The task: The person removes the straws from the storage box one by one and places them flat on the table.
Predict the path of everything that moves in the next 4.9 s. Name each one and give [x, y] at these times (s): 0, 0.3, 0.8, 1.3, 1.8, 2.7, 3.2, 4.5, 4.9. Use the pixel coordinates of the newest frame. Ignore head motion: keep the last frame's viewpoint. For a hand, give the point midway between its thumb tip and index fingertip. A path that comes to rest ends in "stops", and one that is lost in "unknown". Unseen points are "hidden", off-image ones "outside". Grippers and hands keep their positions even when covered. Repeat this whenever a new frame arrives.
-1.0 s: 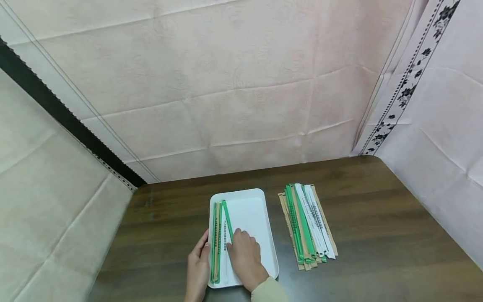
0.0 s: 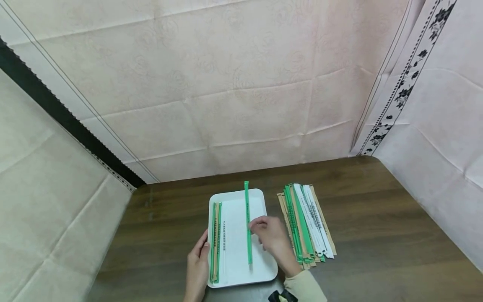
green paper-wrapped straw: [248, 223] [271, 215] [303, 219] [303, 219] [301, 216] [301, 216] [301, 216] hidden hidden
white paper-wrapped straw: [224, 240] [224, 240] [224, 240] [224, 240] [224, 240] [224, 240] [216, 240] [262, 224] [292, 213]
right hand: [250, 227] [272, 218] [301, 218] [305, 218] [275, 219] [222, 231] [215, 240] [260, 216] [290, 205]

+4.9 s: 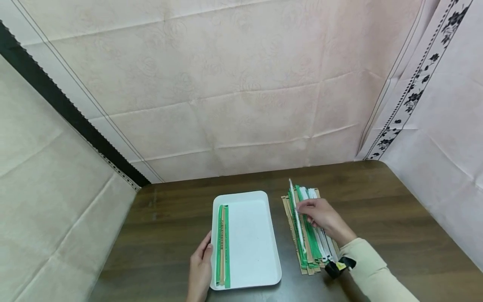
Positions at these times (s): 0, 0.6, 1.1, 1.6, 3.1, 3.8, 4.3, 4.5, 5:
white paper-wrapped straw: [297, 216] [308, 220] [308, 223] [308, 223] [308, 223] [308, 223] hidden hidden hidden
green paper-wrapped straw: [227, 246] [227, 246] [227, 246] [227, 246] [217, 245] [248, 230] [278, 217] [289, 213] [304, 219]
right hand: [295, 209] [308, 211] [288, 208] [244, 229] [216, 241] [246, 222] [277, 213] [287, 209] [301, 213]

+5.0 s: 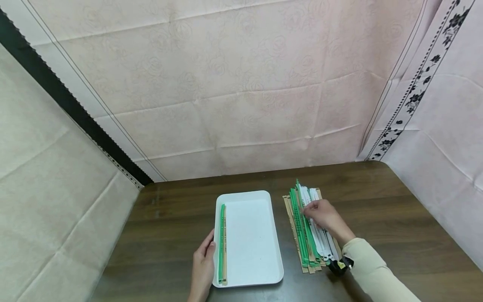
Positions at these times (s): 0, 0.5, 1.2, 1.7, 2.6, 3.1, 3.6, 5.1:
brown paper-wrapped straw: [225, 244] [225, 244] [225, 244] [225, 244] [221, 242] [249, 231] [293, 220] [317, 215]
right hand: [302, 213] [306, 213] [261, 219] [225, 238] [219, 239] [247, 226] [290, 213] [254, 227]

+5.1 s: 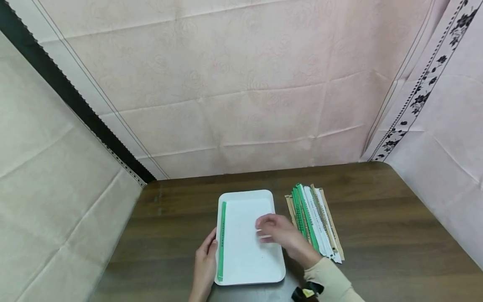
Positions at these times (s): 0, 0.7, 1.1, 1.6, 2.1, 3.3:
green paper-wrapped straw: [222, 241] [220, 241] [222, 241] [253, 226] [281, 219] [290, 226]
right hand: [256, 226] [223, 234] [221, 238] [251, 220] [279, 215] [300, 215]

